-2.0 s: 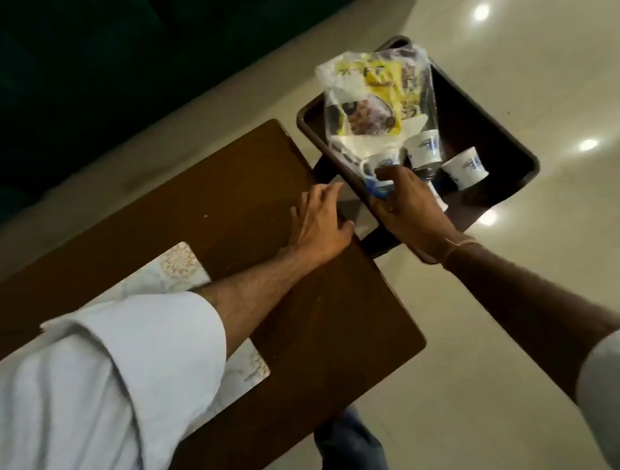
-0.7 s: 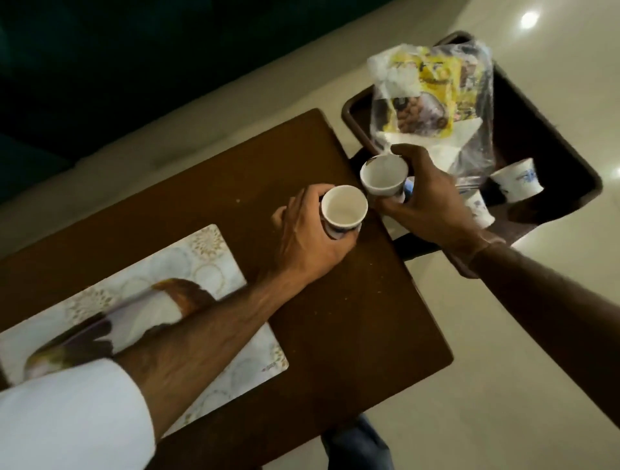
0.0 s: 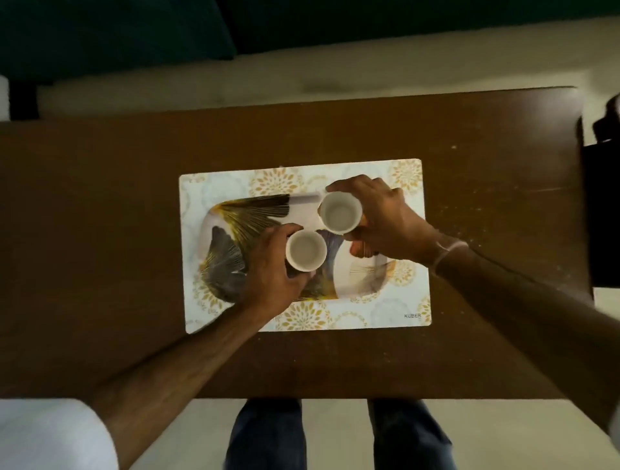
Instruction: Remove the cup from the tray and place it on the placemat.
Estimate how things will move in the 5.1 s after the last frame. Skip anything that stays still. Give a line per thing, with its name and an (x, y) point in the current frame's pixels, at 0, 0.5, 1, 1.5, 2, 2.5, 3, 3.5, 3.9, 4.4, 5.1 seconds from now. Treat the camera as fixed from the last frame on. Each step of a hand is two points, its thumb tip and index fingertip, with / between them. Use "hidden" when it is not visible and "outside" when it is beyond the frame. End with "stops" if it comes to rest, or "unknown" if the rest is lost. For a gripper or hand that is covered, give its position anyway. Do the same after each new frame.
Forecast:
small white cup: (306, 251) (284, 262) stops
small white cup: (340, 212) (279, 223) stops
small white cup: outside outside outside outside outside outside outside (497, 227) (352, 258) (326, 269) (317, 261)
small white cup: outside outside outside outside outside outside outside (565, 208) (391, 220) (336, 223) (318, 221)
left hand: (317, 269)/(300, 230) (299, 280)/(272, 243) (307, 230)/(263, 195) (491, 194)/(472, 156) outside outside outside (528, 250)/(502, 205) (387, 257)/(343, 240) (348, 263)/(320, 259) (281, 267)/(255, 241)
right hand: (341, 234)/(332, 187) (293, 236)/(261, 204) (322, 219)/(304, 167) (502, 179)/(522, 129) outside outside outside (554, 212)/(584, 187) (370, 237)/(402, 198) (322, 238)/(345, 202) (332, 257)/(340, 210)

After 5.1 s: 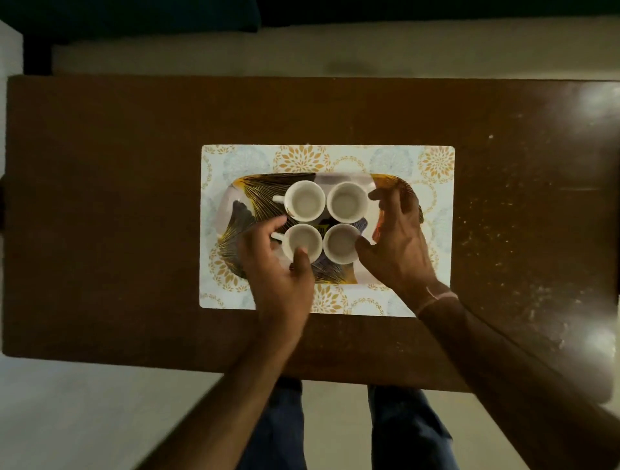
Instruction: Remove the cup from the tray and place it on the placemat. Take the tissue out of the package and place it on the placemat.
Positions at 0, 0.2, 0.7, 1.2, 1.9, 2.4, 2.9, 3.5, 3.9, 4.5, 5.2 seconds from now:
folded white tissue: outside outside outside outside outside outside outside outside outside outside (524, 314)
left hand: (306, 246)/(283, 217) (298, 239)/(300, 205) (296, 234)/(296, 215) (291, 238)/(295, 214) (523, 191)/(526, 171) outside outside outside outside outside (554, 301)/(542, 281)
right hand: (358, 240)/(371, 192) (344, 240)/(345, 207) (340, 229)/(338, 211) (336, 233)/(335, 211) (579, 208)/(594, 193) outside outside outside unknown

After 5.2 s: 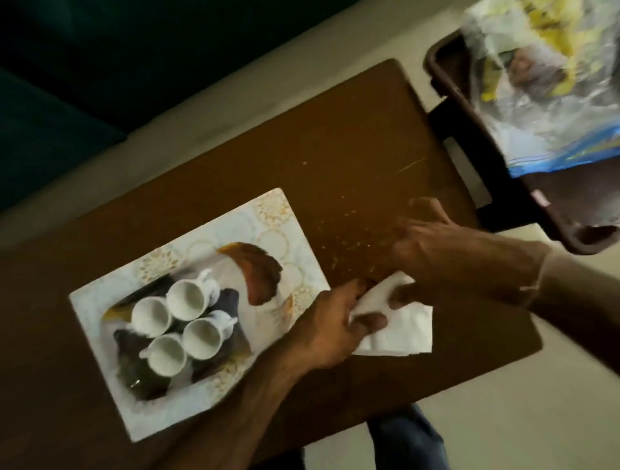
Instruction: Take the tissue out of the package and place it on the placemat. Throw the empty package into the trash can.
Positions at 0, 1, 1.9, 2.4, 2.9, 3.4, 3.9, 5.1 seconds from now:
folded white tissue: (392, 322) (264, 321) (259, 304) stops
clear zip bag with blue seal: (547, 85) (547, 85) (547, 85) (547, 85) (567, 56) (597, 47) (526, 85) (461, 53)
yellow Zoff snack bag: (528, 56) (528, 56) (528, 56) (528, 56) (528, 56) (547, 24) (566, 90) (603, 158)
yellow Zoff snack bag: (594, 33) (594, 33) (594, 33) (594, 33) (594, 33) (602, 16) outside (595, 97)
left hand: (389, 311)/(383, 288) (213, 357)/(230, 382) (312, 342)/(296, 308) (519, 189)/(516, 155) (589, 133)/(581, 134) outside/(604, 70) (462, 23)/(460, 25) (411, 51)/(447, 19)
right hand: (386, 304)/(368, 271) (257, 291)/(277, 265) (317, 275)/(317, 245) (574, 175)/(574, 167) (588, 148)/(586, 136) (600, 80)/(582, 78) (600, 97)/(568, 91) outside/(599, 13)

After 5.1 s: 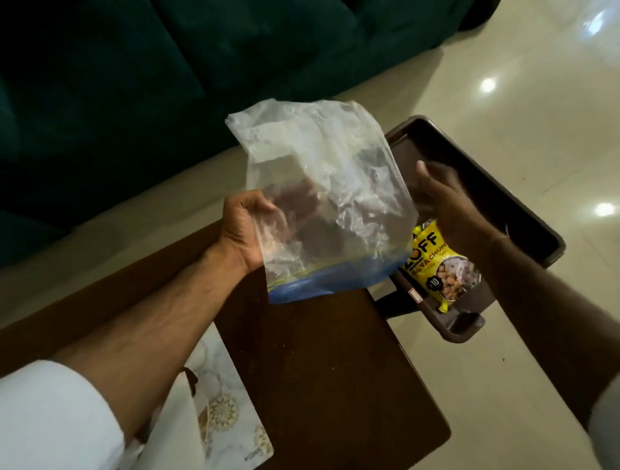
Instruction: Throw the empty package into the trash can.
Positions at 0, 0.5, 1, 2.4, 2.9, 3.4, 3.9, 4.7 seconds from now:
clear zip bag with blue seal: (325, 199) (167, 109) hidden hidden hidden outside outside outside
left hand: (276, 208)/(305, 182) outside unknown
right hand: (416, 167)/(418, 169) (256, 19)/outside unknown

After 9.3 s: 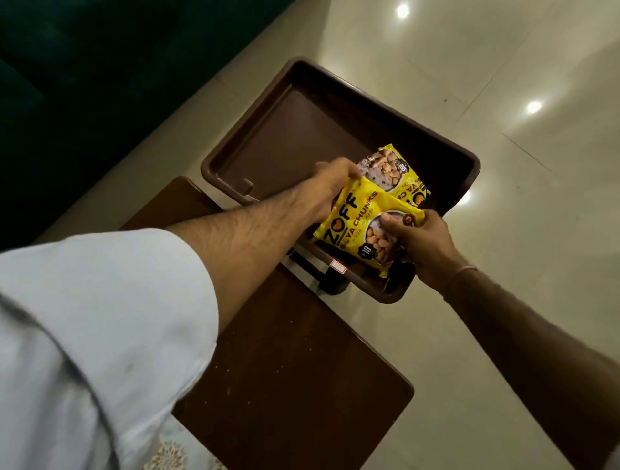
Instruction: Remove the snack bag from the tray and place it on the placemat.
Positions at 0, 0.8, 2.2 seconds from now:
yellow Zoff snack bag: (366, 226) (224, 279) outside
yellow Zoff snack bag: (393, 176) outside outside
left hand: (362, 175)/(354, 177) (91, 299)/(114, 243) outside
right hand: (383, 220)/(392, 212) (243, 242)/(249, 227) outside

